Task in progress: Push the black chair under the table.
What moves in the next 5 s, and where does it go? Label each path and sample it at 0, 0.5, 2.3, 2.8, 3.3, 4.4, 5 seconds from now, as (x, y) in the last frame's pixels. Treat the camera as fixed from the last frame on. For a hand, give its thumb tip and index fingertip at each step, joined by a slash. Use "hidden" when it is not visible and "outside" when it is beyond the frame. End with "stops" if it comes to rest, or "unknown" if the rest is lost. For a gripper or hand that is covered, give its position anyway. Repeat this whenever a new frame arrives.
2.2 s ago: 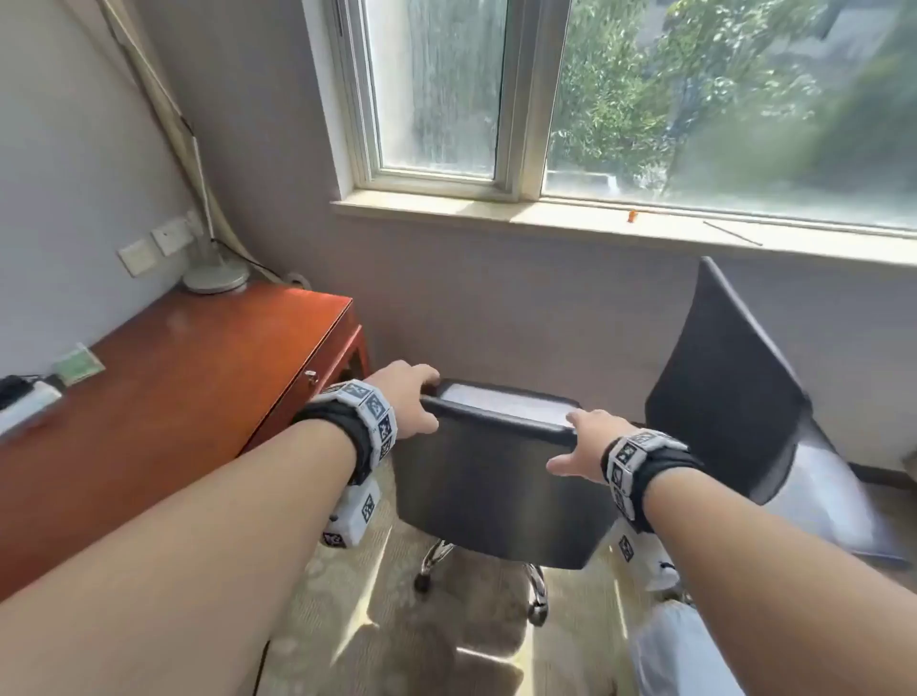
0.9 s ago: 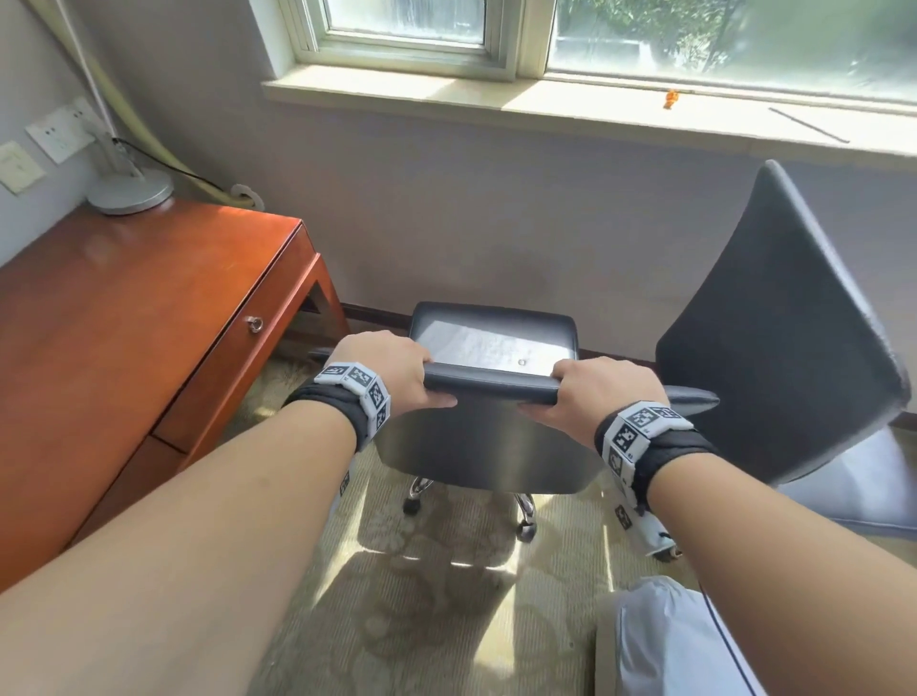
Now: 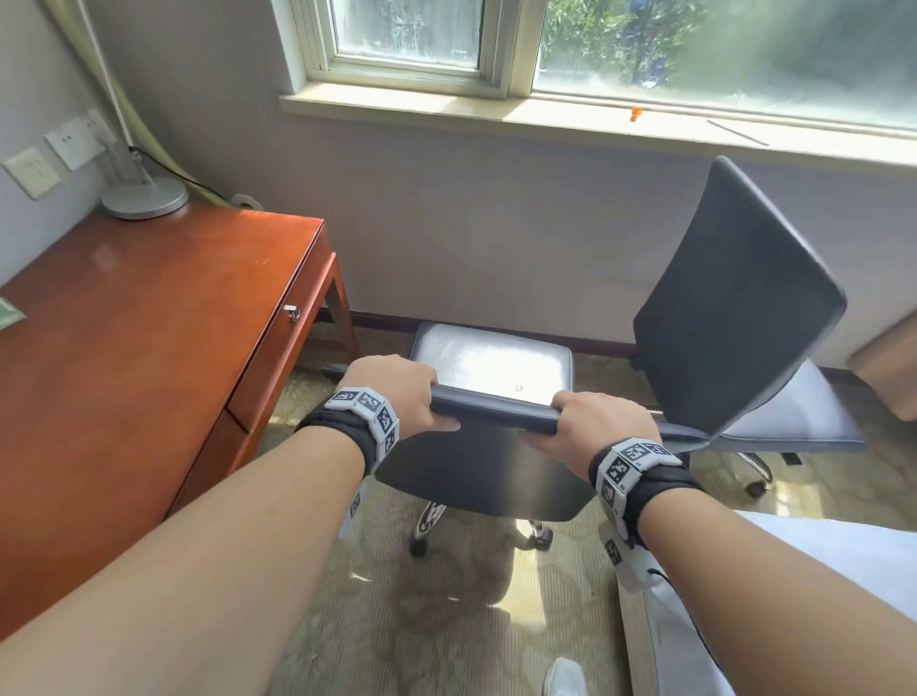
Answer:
black office chair: (487, 445) (498, 483) (399, 540) (356, 569) (311, 617) (386, 657) (397, 631)
left hand: (462, 419)/(424, 403) (474, 454)/(428, 418) (309, 513)/(314, 484) (268, 545)/(271, 516) (204, 613)/(205, 585) outside (430, 672)/(368, 650)
right hand: (521, 425)/(564, 423) (593, 390)/(608, 408) (506, 462)/(508, 469) (454, 473)/(477, 483) (438, 485)/(433, 497) (397, 470)/(389, 427) (398, 492)/(401, 487)

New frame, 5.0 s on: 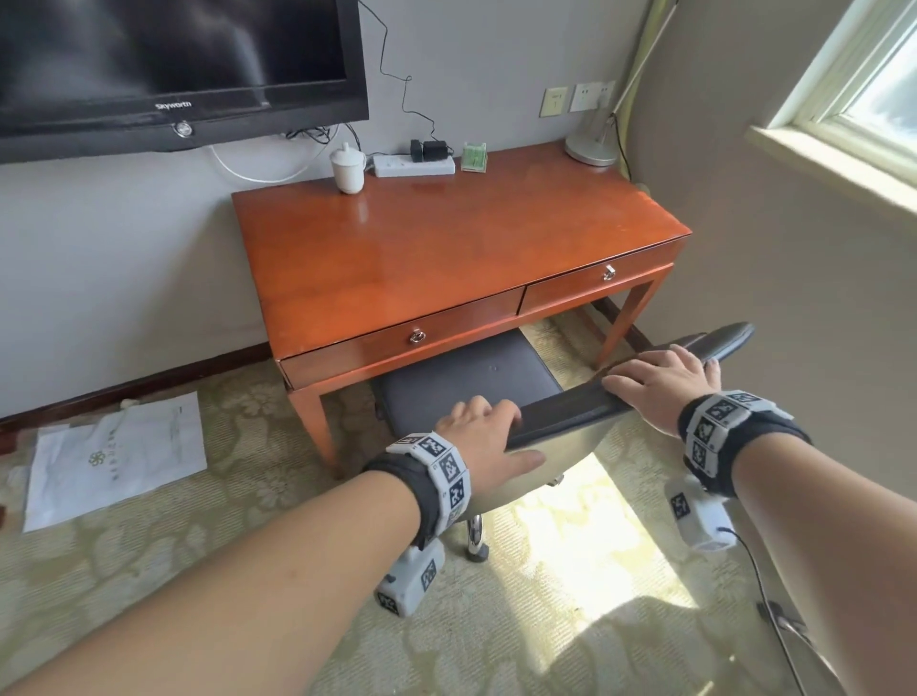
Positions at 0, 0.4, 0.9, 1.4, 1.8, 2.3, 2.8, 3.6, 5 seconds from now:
black office chair: (530, 438) (653, 429) (875, 368) (751, 438) (552, 484) (582, 567) (744, 483) (732, 352) (773, 386)
left hand: (541, 454)/(515, 422) (532, 425)/(514, 404) (621, 397)/(609, 368) (504, 421)/(482, 403) (440, 422)/(427, 420) (399, 461)/(383, 458) (446, 450)/(419, 423) (482, 401)/(442, 375) (502, 412)/(463, 389)
right hand: (607, 373)/(602, 384) (602, 353)/(602, 360) (667, 368)/(641, 321) (571, 420)/(594, 404) (510, 422)/(543, 413) (478, 451)/(508, 432) (522, 432)/(542, 411) (540, 385)/(552, 363) (556, 389)/(578, 368)

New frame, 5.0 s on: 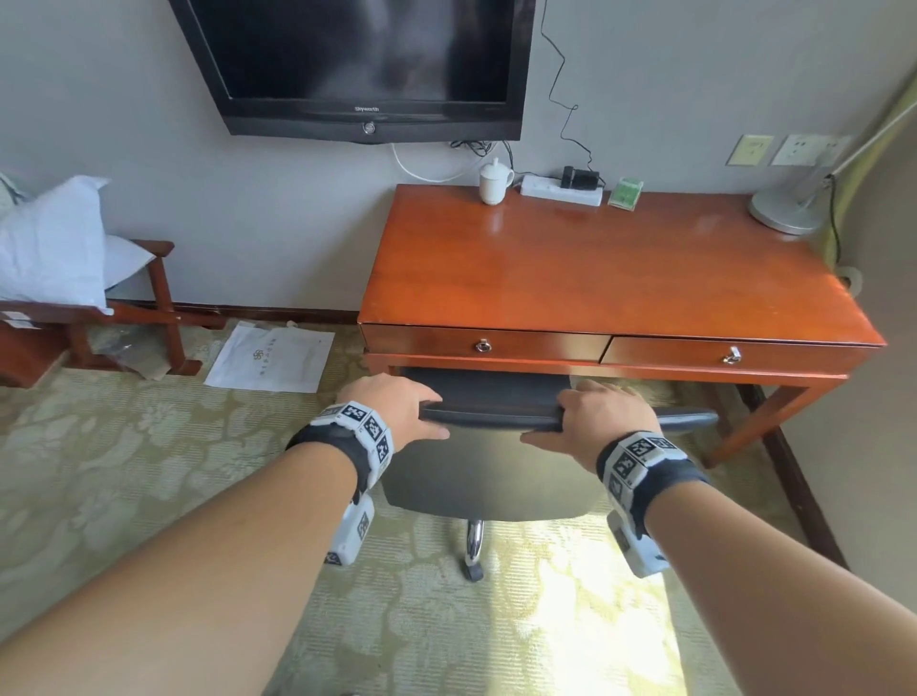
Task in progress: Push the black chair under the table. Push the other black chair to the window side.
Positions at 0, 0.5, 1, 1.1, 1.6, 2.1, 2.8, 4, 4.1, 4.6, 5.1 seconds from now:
black office chair: (490, 459) (503, 478) stops
left hand: (455, 427)/(443, 394) (466, 406)/(465, 363) (779, 348)/(799, 328) outside unknown
right hand: (522, 432)/(566, 424) (536, 410)/(573, 404) outside outside unknown

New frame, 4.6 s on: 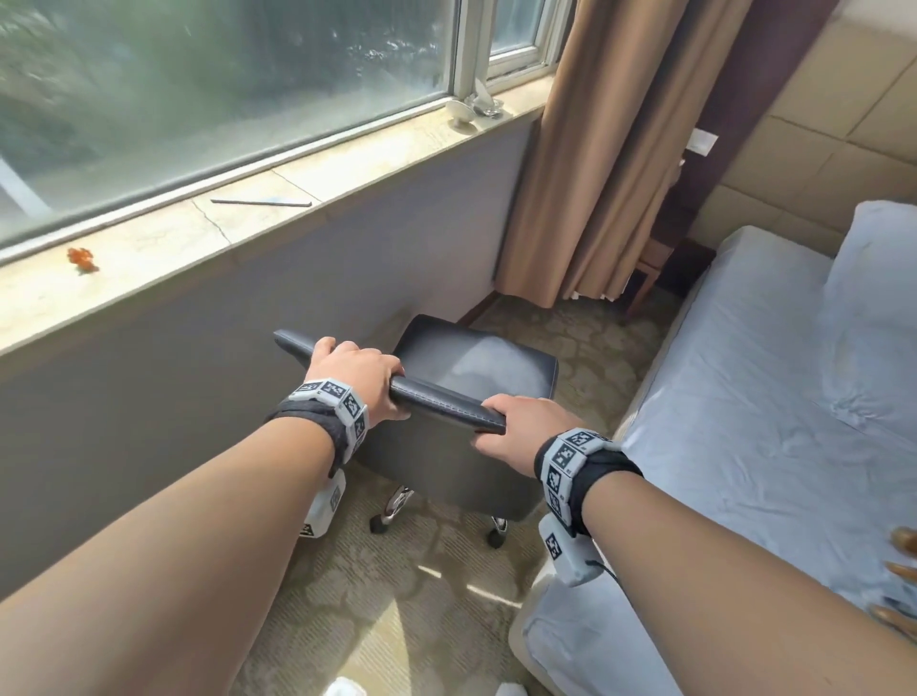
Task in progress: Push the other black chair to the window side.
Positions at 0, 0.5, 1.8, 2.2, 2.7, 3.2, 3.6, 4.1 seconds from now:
black office chair: (451, 438) (490, 459) (476, 520) (518, 545) (532, 590) (519, 645) outside outside
left hand: (413, 410)/(399, 380) (481, 453)/(455, 431) (470, 590)/(442, 548) (587, 607)/(551, 586) outside/(537, 655) outside outside outside
right hand: (474, 437)/(482, 414) (568, 467)/(555, 442) (577, 593)/(560, 541) (667, 554)/(645, 530) (692, 615)/(665, 583) outside/(668, 654) outside outside

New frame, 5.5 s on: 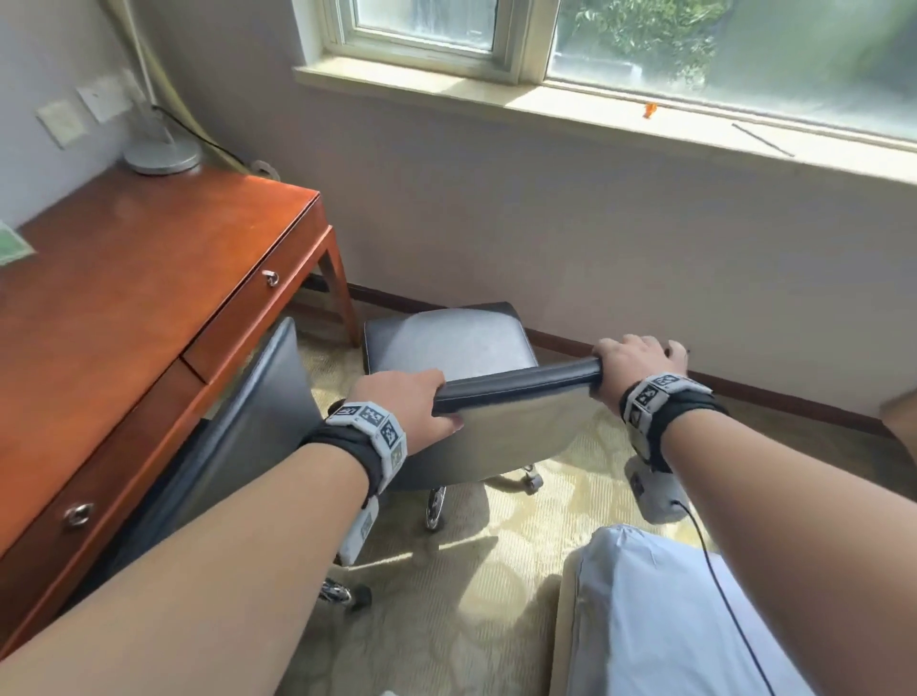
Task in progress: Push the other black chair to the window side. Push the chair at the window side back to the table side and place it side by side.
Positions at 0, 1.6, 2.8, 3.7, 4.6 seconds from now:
black office chair: (480, 416) (533, 350) (585, 270) (582, 266) (596, 270)
left hand: (464, 415)/(433, 398) (600, 266)/(562, 268) (590, 202)/(558, 211) (574, 248)/(551, 281) (551, 293)/(569, 322)
right hand: (599, 384)/(595, 365) (579, 254)/(583, 251) (582, 214)/(566, 222) (555, 209)/(552, 213) (571, 217)/(579, 230)

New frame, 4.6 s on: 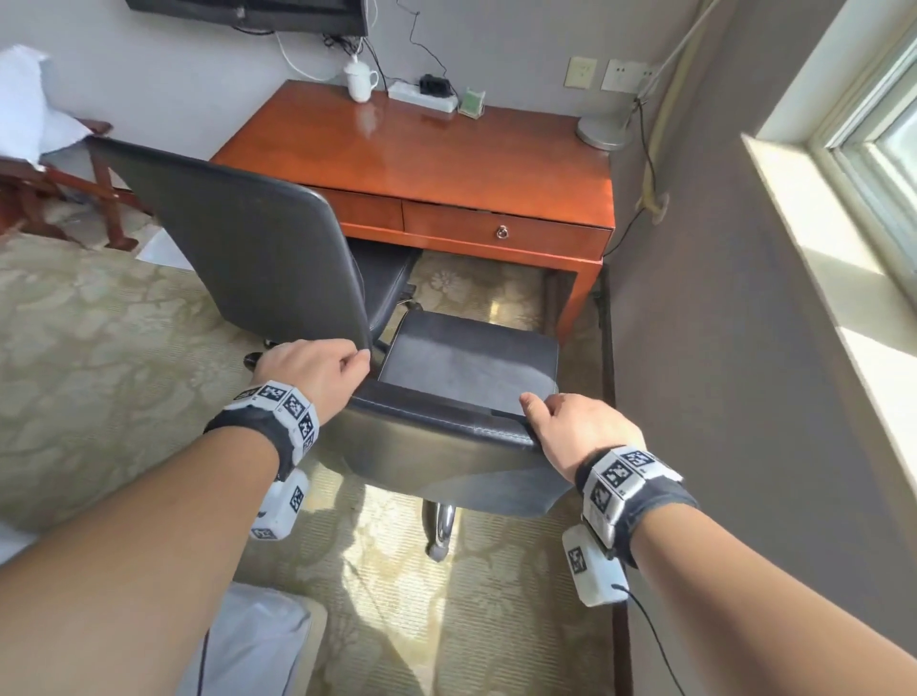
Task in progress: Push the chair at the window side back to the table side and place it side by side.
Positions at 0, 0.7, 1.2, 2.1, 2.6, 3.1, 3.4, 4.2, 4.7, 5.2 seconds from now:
black office chair: (451, 438) (414, 379) (436, 319) (436, 359) (427, 389) (410, 349) (411, 339) (423, 352) (407, 332) (448, 329)
left hand: (357, 345)/(330, 375) (339, 288)/(314, 309) (358, 242)/(340, 265) (350, 292)/(339, 316) (342, 298)/(335, 323) (321, 233)/(331, 277) (323, 224)/(331, 269) (331, 260)/(338, 291) (319, 233)/(335, 270) (366, 268)/(369, 298)
right hand: (530, 392)/(550, 432) (506, 334)/(520, 373) (518, 279)/(529, 313) (528, 330)/(535, 362) (505, 357)/(521, 404) (460, 316)/(474, 359) (466, 299)/(479, 345) (508, 306)/(517, 342) (495, 281)/(508, 315) (557, 274)/(571, 303)

